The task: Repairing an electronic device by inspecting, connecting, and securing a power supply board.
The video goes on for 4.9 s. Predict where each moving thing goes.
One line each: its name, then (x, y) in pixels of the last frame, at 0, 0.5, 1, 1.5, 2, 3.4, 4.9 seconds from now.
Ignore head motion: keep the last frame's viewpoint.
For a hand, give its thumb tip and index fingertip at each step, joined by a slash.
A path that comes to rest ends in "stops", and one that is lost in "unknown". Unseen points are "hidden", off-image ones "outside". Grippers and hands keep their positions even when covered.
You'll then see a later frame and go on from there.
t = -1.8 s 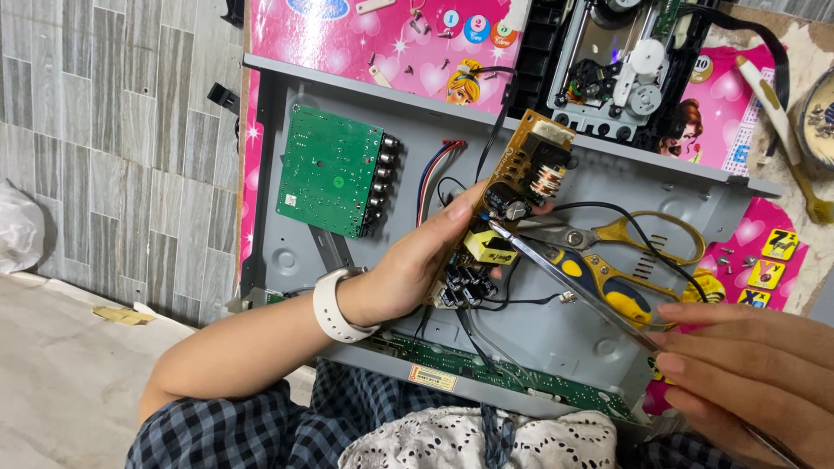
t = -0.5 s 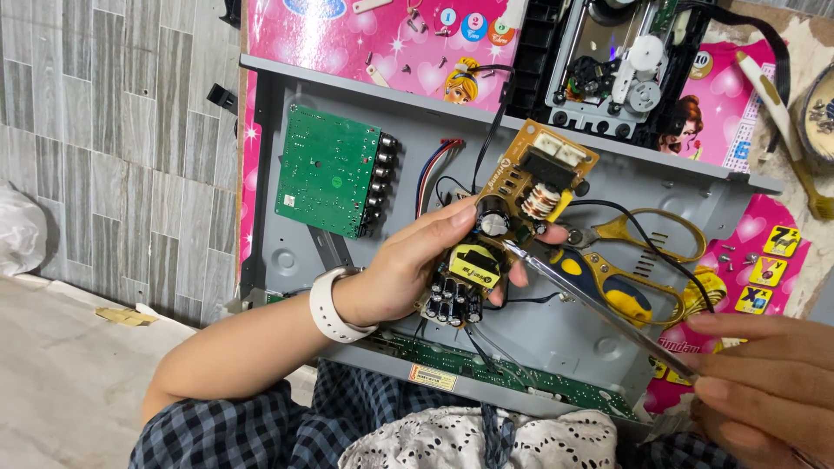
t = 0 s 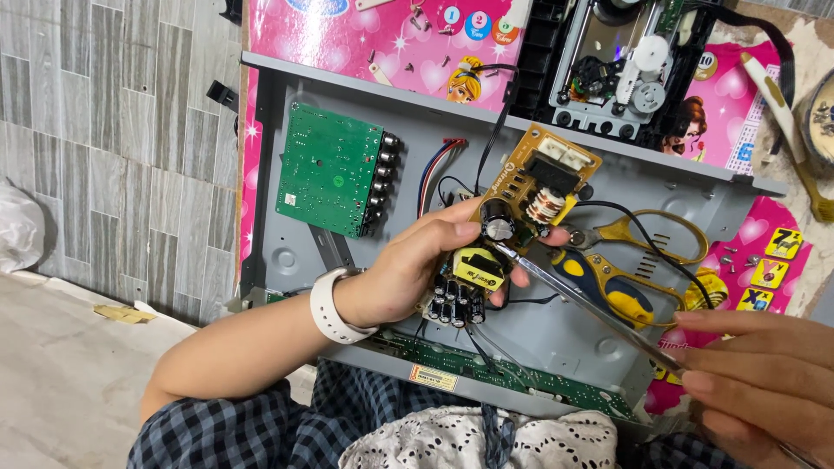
brown power supply circuit board: (509, 227) (505, 229) (499, 218) (497, 214) (503, 219) (508, 223) (513, 222)
long screwdriver with blue and orange handle: (641, 344) (640, 346) (635, 339) (656, 329) (654, 333) (640, 348) (687, 332)
left hand: (482, 229)/(542, 201) (476, 233)/(539, 210) (476, 224)/(535, 205) (474, 209)/(531, 188) (478, 215)/(535, 190) (486, 220)/(537, 191) (489, 235)/(540, 203)
right hand: (714, 422)/(687, 381) (704, 415)/(681, 378) (670, 408)/(664, 368) (729, 434)/(708, 376) (717, 417)/(689, 370) (700, 427)/(680, 384) (780, 454)/(758, 399)

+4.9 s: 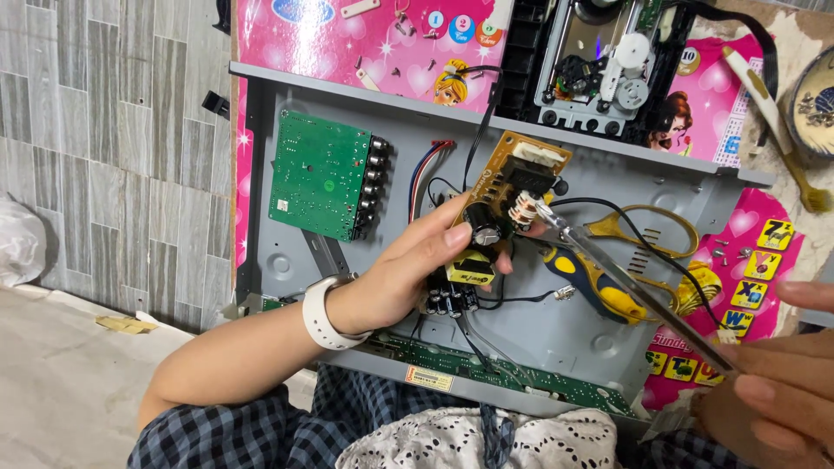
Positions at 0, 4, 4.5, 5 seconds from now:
brown power supply circuit board: (495, 220) (510, 271) (489, 293) (492, 298)
left hand: (470, 233)/(523, 201) (488, 305)/(531, 277) (505, 340)/(524, 282) (499, 346)/(517, 292)

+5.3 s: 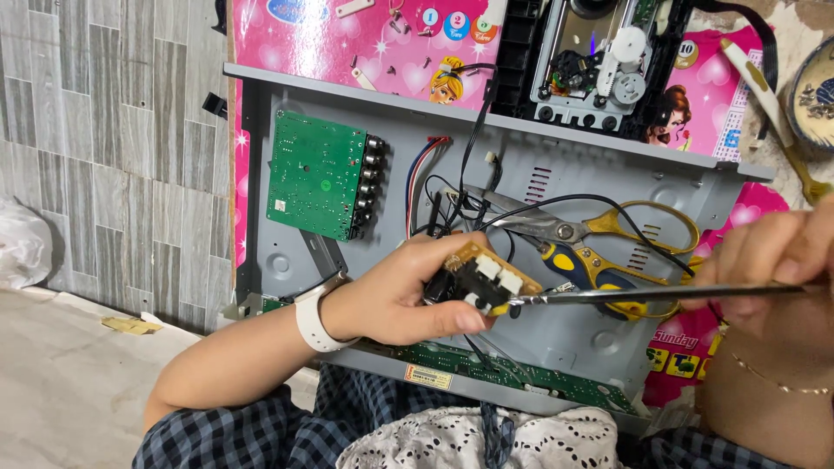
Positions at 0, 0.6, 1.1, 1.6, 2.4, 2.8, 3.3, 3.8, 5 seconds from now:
brown power supply circuit board: (480, 278) (484, 279) (482, 282) (481, 271) (479, 285) (483, 269) (484, 253) (480, 253) (484, 264)
long screwdriver with blue and orange handle: (678, 293) (695, 316) (674, 309) (673, 288) (686, 327) (671, 335) (665, 324) (665, 323) (672, 281)
left hand: (481, 324)/(496, 295) (477, 327)/(498, 295) (480, 325)/(496, 298) (480, 314)/(498, 290) (501, 322)/(507, 265) (502, 305)/(504, 253) (504, 287)/(477, 249) (499, 289)/(474, 254) (503, 302)/(487, 260)
right hand: outside/(793, 271) outside/(811, 318) (791, 318)/(792, 314) (828, 260)/(784, 269) (819, 340)/(815, 347) (778, 373)/(785, 397) (747, 370)/(782, 378) (771, 359)/(723, 346) (817, 269)/(781, 278)

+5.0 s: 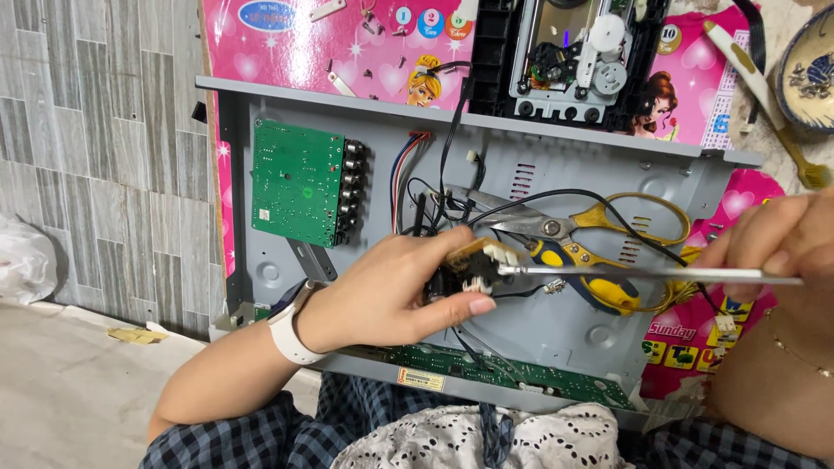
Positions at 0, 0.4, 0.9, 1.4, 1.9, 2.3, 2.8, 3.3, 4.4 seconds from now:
brown power supply circuit board: (469, 266) (435, 231) (395, 203) (396, 192) (372, 181) (378, 168) (390, 162) (419, 185) (520, 239)
long screwdriver with blue and orange handle: (665, 274) (669, 234) (646, 276) (655, 341) (628, 305) (653, 280) (683, 246) (682, 246) outside
left hand: (488, 304)/(473, 262) (401, 195)/(467, 175) (337, 171)/(400, 139) (298, 148)/(381, 119) (227, 146)/(350, 103) (195, 158)/(333, 83) (259, 170)/(365, 94) (407, 223)/(399, 120) (463, 320)/(482, 211)
right hand: (811, 257)/(775, 267) (825, 269)/(785, 275) (757, 307)/(714, 296) (608, 365)/(607, 328) (682, 347)/(635, 313) (749, 315)/(673, 292) (816, 266)/(730, 266) (778, 257)/(702, 254) (680, 234)/(659, 249)

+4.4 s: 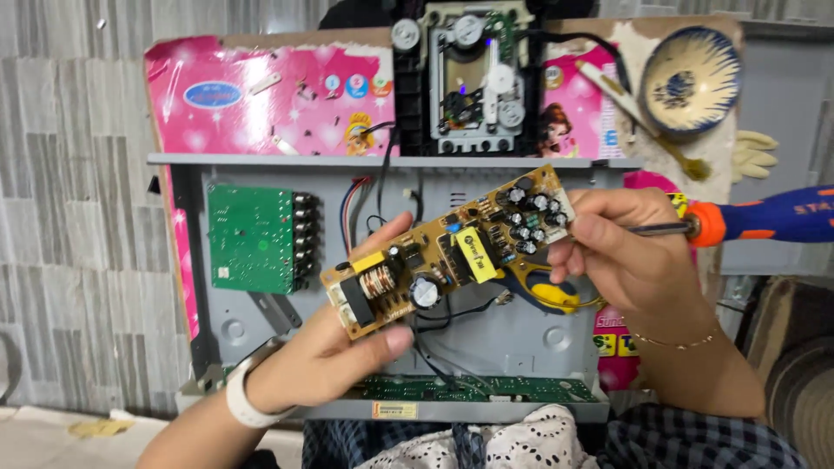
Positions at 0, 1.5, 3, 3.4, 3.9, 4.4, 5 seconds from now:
brown power supply circuit board: (448, 251) (327, 206) (325, 208) (338, 207) (337, 207) (334, 210) (315, 222)
long screwdriver with blue and orange handle: (697, 224) (581, 267) hidden hidden hidden hidden (514, 245)
left hand: (406, 329)/(410, 232) (293, 207)/(333, 188) (322, 216)/(348, 179) (335, 217)/(358, 179) (334, 219)/(356, 180) (331, 221)/(354, 181) (312, 232)/(335, 208)
right hand: (575, 227)/(566, 243) (666, 288)/(618, 289) unknown

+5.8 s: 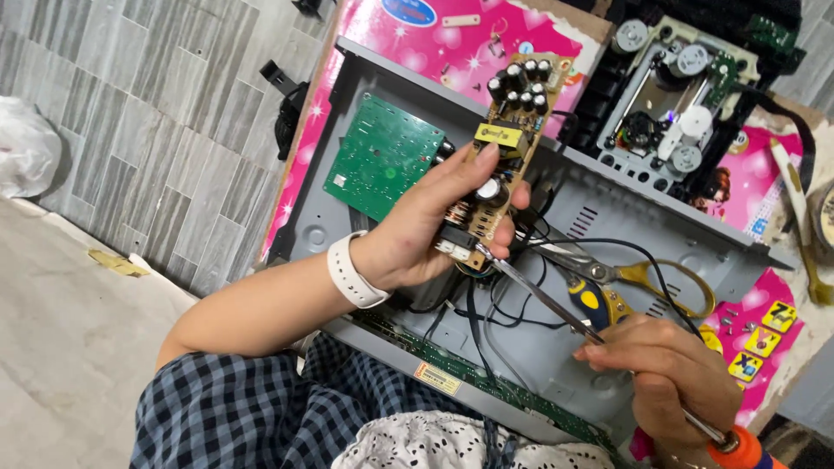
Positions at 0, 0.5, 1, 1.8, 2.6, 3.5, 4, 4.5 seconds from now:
brown power supply circuit board: (500, 162) (509, 171) (512, 175) (502, 167) (462, 135) (491, 152) (492, 155) (500, 157)
long screwdriver with blue and orange handle: (602, 344) (610, 344) (619, 341) (635, 333) (626, 321) (648, 335) (653, 333) (647, 341)
left hand: (492, 156)/(512, 160) (496, 159)/(522, 167) (485, 145)/(535, 178) (476, 144)/(526, 170) (496, 171)/(499, 139) (486, 173)/(518, 131) (490, 178)/(518, 124) (500, 178)/(528, 130)
right hand: (650, 366)/(595, 355) (660, 361)/(609, 357) (681, 366)/(621, 352) (698, 361)/(631, 342) (661, 384)/(625, 335) (684, 388)/(644, 355) (730, 403)/(655, 356) (726, 394)/(654, 358)

